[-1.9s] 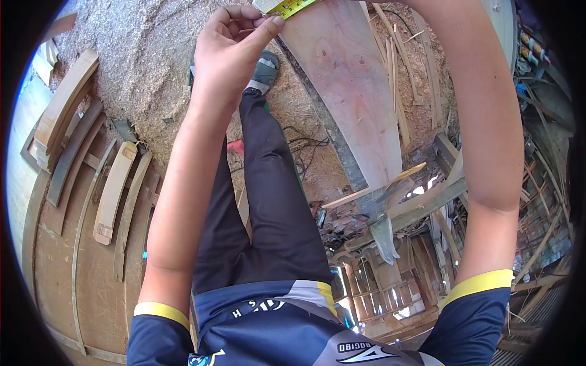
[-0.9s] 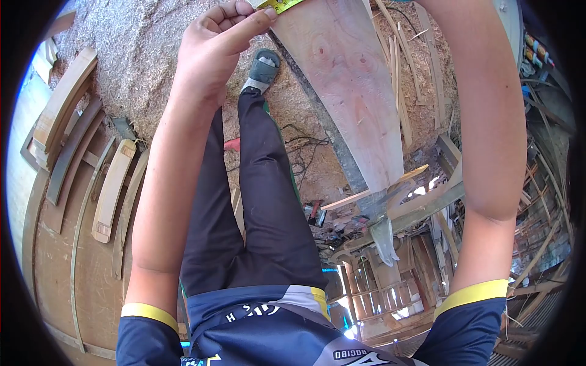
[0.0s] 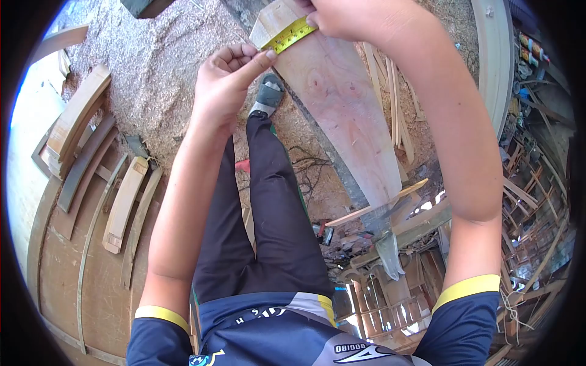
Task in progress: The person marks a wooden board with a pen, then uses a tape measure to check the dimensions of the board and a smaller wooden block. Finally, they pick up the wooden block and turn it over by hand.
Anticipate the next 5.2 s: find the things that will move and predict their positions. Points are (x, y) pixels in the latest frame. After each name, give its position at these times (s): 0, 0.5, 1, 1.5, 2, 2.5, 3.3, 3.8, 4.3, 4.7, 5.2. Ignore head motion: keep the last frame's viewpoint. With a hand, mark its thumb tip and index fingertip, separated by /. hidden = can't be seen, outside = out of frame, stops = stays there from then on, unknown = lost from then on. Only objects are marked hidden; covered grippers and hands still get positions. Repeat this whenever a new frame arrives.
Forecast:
teal and pink tape measure: (293, 34) (339, 25) (398, 24) (385, 68) (317, 66) (283, 65) (284, 68) (289, 67) (294, 69) (297, 73) (477, 321)
left hand: (272, 53)/(260, 53) (271, 35)/(254, 22) outside outside (311, 92)/(296, 49) (291, 73)/(266, 52) (296, 78)/(266, 55) (306, 71)/(284, 43) (315, 77)/(305, 39) (322, 102)/(253, 41) (425, 359)/(461, 279)
right hand: (329, 16)/(319, 13) (351, 27)/(354, 22) (392, 19)/(398, 14) (379, 26)/(380, 32) (339, 42)/(336, 50) (331, 39)/(342, 33) (338, 27)/(342, 22) (338, 24)/(341, 23) (337, 23)/(340, 25) (354, 42)/(353, 45) (457, 357)/(514, 270)

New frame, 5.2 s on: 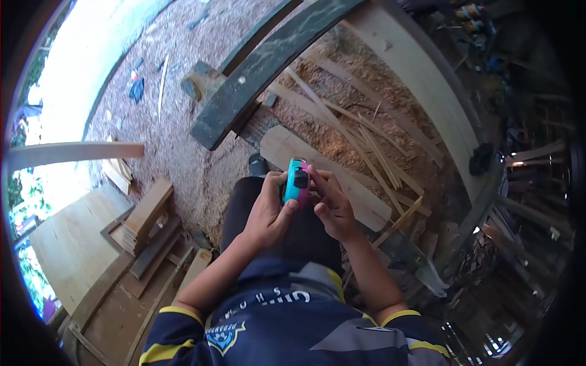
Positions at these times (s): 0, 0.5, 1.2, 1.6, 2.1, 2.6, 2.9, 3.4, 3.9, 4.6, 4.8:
teal and pink tape measure: (298, 181) (337, 253) (211, 349) (188, 357) (173, 319) (178, 311) (176, 305) (192, 293) (199, 304) (269, 272) (297, 254)
curved wooden board with dark streak: (195, 270) (195, 270) (195, 270) (195, 270) (195, 270) (198, 279) (211, 264) (216, 249) (228, 249) (278, 218) (304, 205)
left hand: (295, 201)/(286, 175) (311, 244)/(310, 242) (228, 348)/(229, 341) (200, 361)/(199, 356) (187, 339)/(185, 333) (196, 318)/(195, 312) (201, 312)/(205, 299) (215, 284)/(222, 278) (216, 282)/(226, 271) (192, 214)/(217, 193) (230, 184)/(253, 169)
right hand: (317, 204)/(312, 168) (319, 268)/(350, 244) (197, 348)/(218, 356) (181, 356)/(195, 361) (176, 319)/(176, 321) (177, 309)/(179, 319) (176, 302)/(182, 311) (192, 292)/(198, 294) (196, 301)/(207, 302) (276, 283)/(300, 260) (307, 262)/(326, 240)

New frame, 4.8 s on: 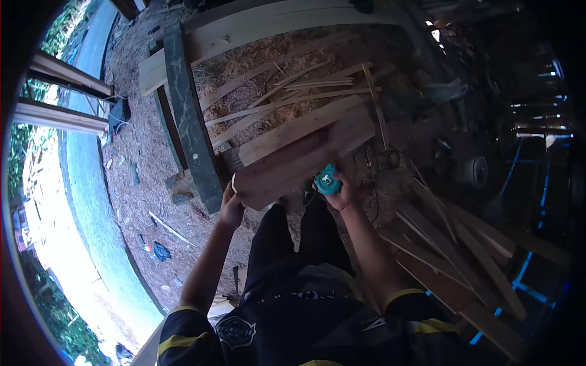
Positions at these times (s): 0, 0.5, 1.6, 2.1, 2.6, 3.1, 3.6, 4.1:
teal and pink tape measure: (328, 181) (322, 148) (312, 146) (281, 173) (268, 175) (253, 130) (246, 126) (242, 131)
curved wooden board with dark streak: (304, 159) (304, 135) (301, 134) (300, 140) stops
left hand: (243, 193)/(246, 174) (245, 160)/(249, 151) (247, 156)/(241, 155) (249, 172)/(247, 167) (256, 174)/(259, 176) (247, 151)/(251, 152) (252, 153)/(253, 155) (255, 155)/(253, 157)
right hand: (335, 176)/(332, 154) (323, 142)/(319, 126) (312, 140)/(311, 130) (283, 163)/(283, 160) (264, 183)/(262, 165) (248, 136)/(251, 125) (248, 134)/(239, 122) (247, 137)/(233, 129)

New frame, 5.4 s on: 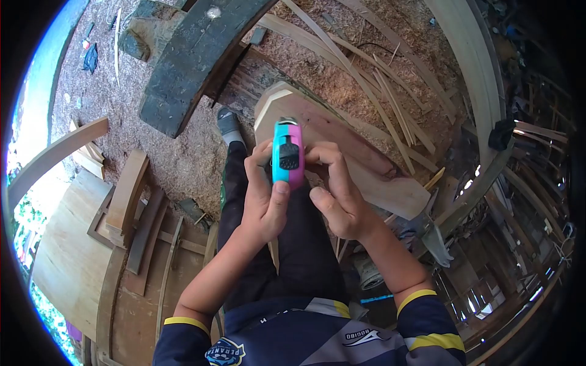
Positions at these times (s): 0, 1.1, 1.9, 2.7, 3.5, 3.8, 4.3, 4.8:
teal and pink tape measure: (287, 154) (290, 174) (290, 173) (289, 172) (290, 184) (291, 182) (293, 173) (292, 172)
curved wooden board with dark streak: (344, 151) (344, 151) (344, 151) (327, 159) stops
left hand: (286, 182)/(277, 148) (305, 192)/(280, 157) (300, 181)/(289, 144) (300, 178)/(291, 145) (302, 198)/(282, 157) (307, 197)/(285, 153) (308, 187)/(289, 146) (306, 187)/(286, 145)
right hand: (309, 187)/(308, 157) (320, 109)/(319, 104) (320, 111)/(325, 112) (321, 112)/(321, 111) (309, 121)/(314, 120) (312, 119)/(317, 118) (323, 112)/(326, 111) (322, 110)/(326, 111)

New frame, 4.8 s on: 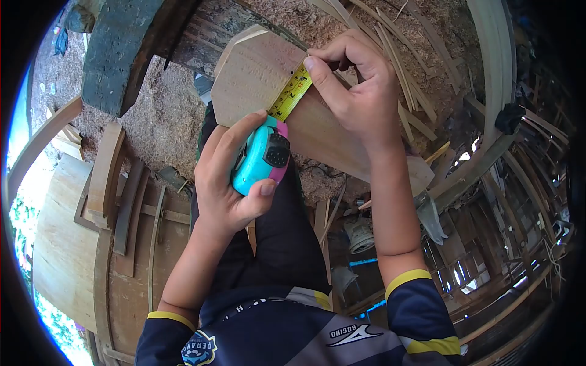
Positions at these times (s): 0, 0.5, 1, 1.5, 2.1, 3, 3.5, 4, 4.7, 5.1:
teal and pink tape measure: (262, 156) (262, 157) (263, 156) (264, 156) (263, 156) (210, 88) (184, 177) (324, 42) (310, 48) (310, 50)
left hand: (283, 185)/(254, 115) (279, 186)/(255, 118) (282, 187)/(256, 118) (283, 187)/(257, 119) (283, 187)/(257, 119) (223, 118)/(174, 11) (185, 221)/(183, 123) (351, 51)/(354, 9) (324, 32)/(342, 16) (329, 28)/(342, 14)
right hand: (311, 61)/(318, 63) (313, 62)/(318, 61) (312, 69)/(318, 63) (309, 71)/(317, 60) (308, 63)/(311, 55) (292, 158)/(294, 158) (295, 151)/(297, 148) (254, 147)/(256, 144) (250, 136)/(256, 137) (249, 134)/(258, 136)

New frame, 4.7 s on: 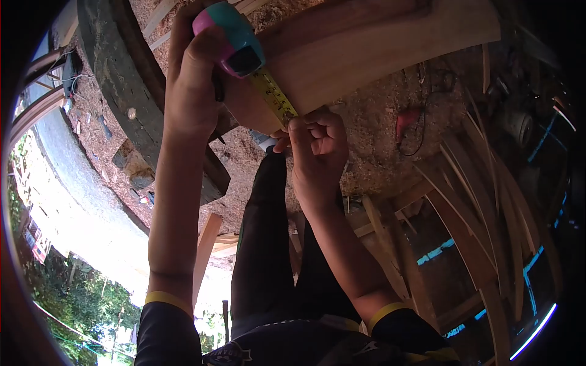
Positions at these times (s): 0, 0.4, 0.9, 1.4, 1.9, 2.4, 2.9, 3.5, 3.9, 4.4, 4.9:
left hand: (202, 32)/(216, 7) (201, 28)/(215, 6) (201, 32)/(216, 10) (175, 42)/(198, 16) (186, 36)/(205, 11) (175, 38)/(198, 12) (170, 45)/(194, 15) (183, 39)/(203, 11) (171, 45)/(192, 16) (166, 46)/(188, 17) (163, 48)/(188, 20)
right hand: (295, 121)/(302, 117) (296, 120)/(305, 114) (292, 125)/(303, 116) (274, 133)/(295, 124) (276, 133)/(300, 120) (273, 129)/(292, 121) stops

